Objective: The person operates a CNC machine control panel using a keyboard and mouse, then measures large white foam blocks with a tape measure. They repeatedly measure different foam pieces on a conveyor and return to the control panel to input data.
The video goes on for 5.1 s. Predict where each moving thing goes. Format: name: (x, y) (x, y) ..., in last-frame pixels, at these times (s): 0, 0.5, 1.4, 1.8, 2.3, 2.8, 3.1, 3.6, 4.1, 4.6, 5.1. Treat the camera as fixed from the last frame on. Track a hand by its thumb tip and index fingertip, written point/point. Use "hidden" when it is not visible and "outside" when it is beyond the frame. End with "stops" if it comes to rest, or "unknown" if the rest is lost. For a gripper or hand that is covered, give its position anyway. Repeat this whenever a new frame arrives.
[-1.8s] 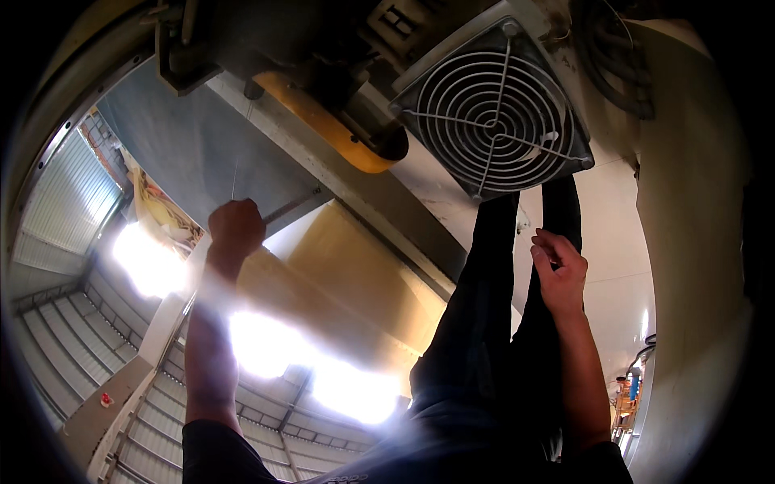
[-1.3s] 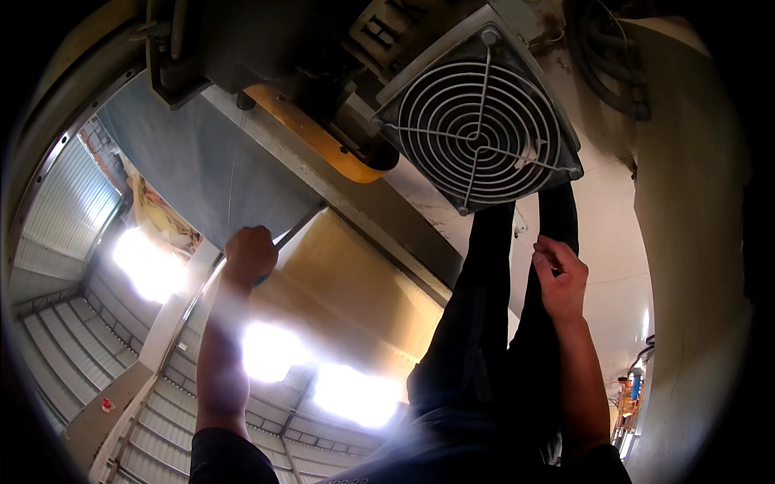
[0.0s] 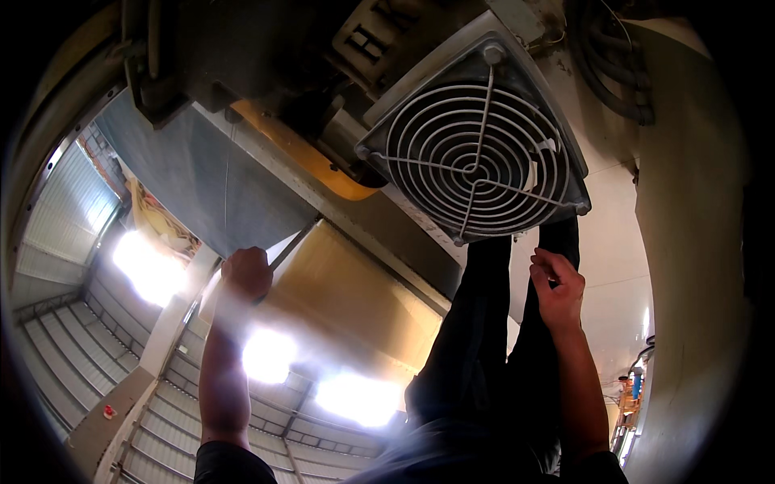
blue tape measure: (257, 284) (261, 277) (448, 440) (505, 465) (553, 452) (576, 430) (581, 437) (574, 426) (554, 425) (538, 402) (510, 396)
left hand: (259, 265)/(259, 266) (259, 264)/(262, 265) (448, 429)/(450, 429) (497, 463)/(497, 460) (552, 455)/(551, 454) (587, 461)/(587, 462) outside (577, 475)/(575, 479) (600, 409)/(602, 406) (560, 410)/(562, 409) (526, 410)/(527, 408)
right hand: (537, 268)/(539, 251) (535, 270)/(537, 255) (490, 353)/(489, 338) (497, 417)/(493, 409) (550, 453)/(557, 444) (580, 430)/(583, 428) (580, 438)/(584, 437) (570, 426)/(574, 426) (550, 426)/(553, 426) (535, 403)/(536, 401) (507, 396)/(509, 394)

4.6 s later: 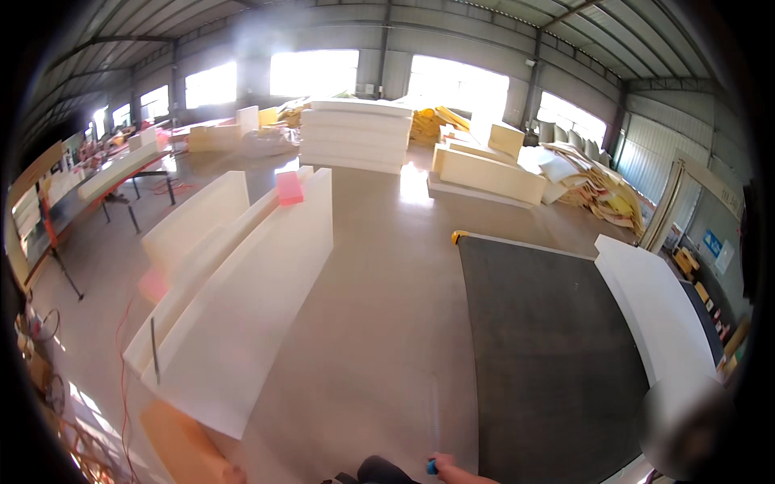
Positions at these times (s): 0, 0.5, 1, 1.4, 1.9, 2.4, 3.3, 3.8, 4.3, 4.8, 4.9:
blue tape measure: (432, 466) (402, 374) (415, 311) (423, 272) (454, 240) (485, 230) (529, 256) (603, 251) (640, 257) (662, 264) (665, 268)
left hand: (247, 467)/(243, 466) (271, 351)/(267, 351) (311, 277)/(306, 281) (354, 221)/(353, 222) (380, 204)/(379, 205) (453, 193)/(453, 196) (542, 204)/(541, 206) (559, 223)/(557, 225) (601, 239)/(599, 240) (612, 255)/(610, 257) (612, 258)/(609, 259)
right hand: (430, 455)/(430, 460) (400, 363)/(402, 369) (410, 295)/(409, 300) (428, 265)/(426, 270) (459, 237)/(456, 241) (488, 227)/(486, 231) (535, 257)/(534, 261) (605, 251)/(604, 253) (641, 257)/(640, 259) (660, 264)/(662, 266) (663, 269)/(664, 269)

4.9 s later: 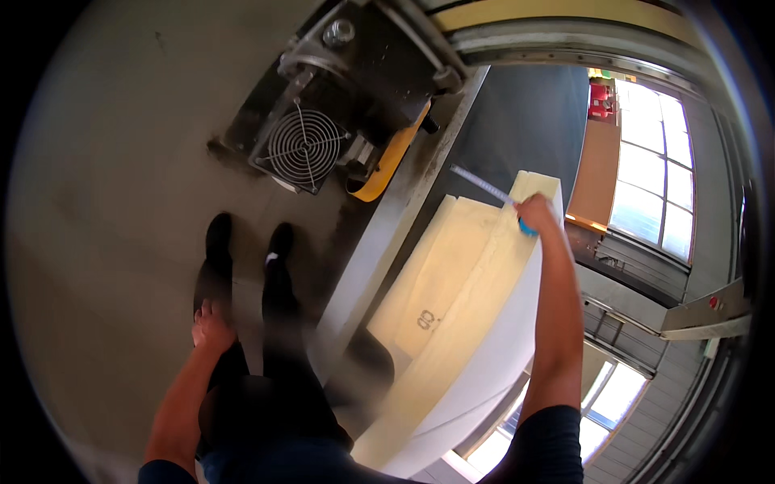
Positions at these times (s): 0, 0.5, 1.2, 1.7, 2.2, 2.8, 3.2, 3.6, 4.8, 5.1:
blue tape measure: (528, 225) (532, 175) (536, 168) (536, 168) (541, 189) (532, 217) (530, 219) (528, 219) (539, 189) (540, 189)
left hand: (230, 326)/(215, 306) (246, 332)/(229, 312) stops
right hand: (514, 200)/(521, 209) (512, 165)/(522, 173) (515, 160)/(525, 169) (514, 160)/(524, 170) (519, 179)/(530, 189) (512, 206)/(521, 215) (512, 208)/(521, 215) (511, 208)/(524, 206) (520, 176)/(531, 185) (520, 178)/(532, 184)

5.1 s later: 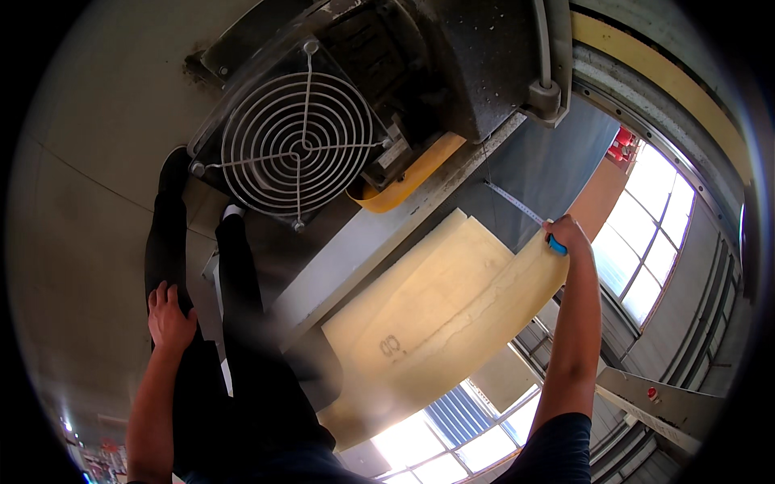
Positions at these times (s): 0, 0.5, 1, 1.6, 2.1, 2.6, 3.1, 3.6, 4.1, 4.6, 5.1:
blue tape measure: (557, 244) (541, 272) (531, 276) (531, 276) (529, 276) (502, 345) (363, 448) (301, 456) (296, 436) (296, 434) (225, 449)
left hand: (189, 314)/(172, 287) (188, 313)/(171, 286) (188, 313)/(171, 286) (187, 314)/(171, 287) (185, 314)/(169, 285) (142, 311)/(126, 287) (113, 354)/(99, 340) (99, 371)/(90, 361) (103, 381)/(94, 370) (101, 377)/(93, 365) (86, 369)/(76, 353)
right hand: (543, 224)/(551, 234) (527, 250)/(532, 264) (518, 255)/(524, 269) (518, 255)/(522, 267) (518, 254)/(522, 267) (506, 318)/(503, 332) (362, 428)/(365, 436) (303, 439)/(304, 445) (295, 422)/(301, 426) (295, 421)/(303, 423) (226, 440)/(225, 441)

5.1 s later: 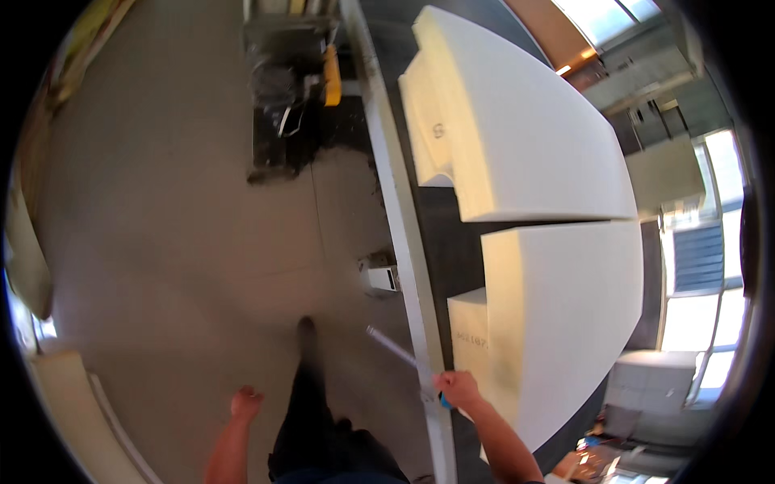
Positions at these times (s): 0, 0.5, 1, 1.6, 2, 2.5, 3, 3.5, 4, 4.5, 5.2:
blue tape measure: (446, 398) outside outside hidden hidden hidden hidden outside hidden hidden hidden
left hand: (262, 395)/(252, 389) (397, 477)/(398, 465) outside outside outside outside outside outside (550, 476)/(548, 473) (591, 429)/(592, 425) (591, 416)/(587, 420)
right hand: (436, 379)/(442, 389) outside outside outside outside outside outside outside (551, 476)/(550, 475) (576, 446)/(574, 446) (617, 378)/(616, 379)

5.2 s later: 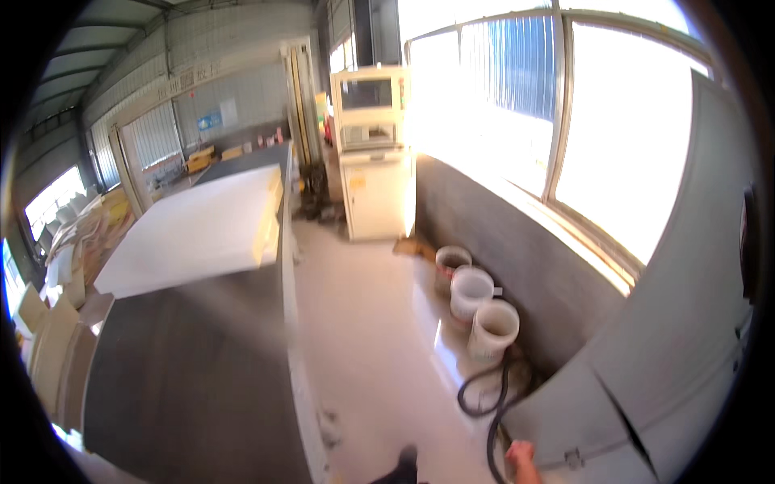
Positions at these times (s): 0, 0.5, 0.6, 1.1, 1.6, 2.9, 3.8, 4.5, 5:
blue tape measure: hidden (366, 319) (364, 316) (349, 227) (341, 171) (344, 164) stops
left hand: outside (370, 327)/(357, 325) (369, 322)/(356, 320) (322, 308)/(314, 317) (345, 171)/(335, 169) (349, 163)/(340, 162) stops
right hand: (509, 448)/(508, 452) (490, 387)/(491, 391) (490, 363)/(492, 367) (442, 248)/(444, 251) (412, 157)/(415, 152) (405, 164)/(405, 159) stops

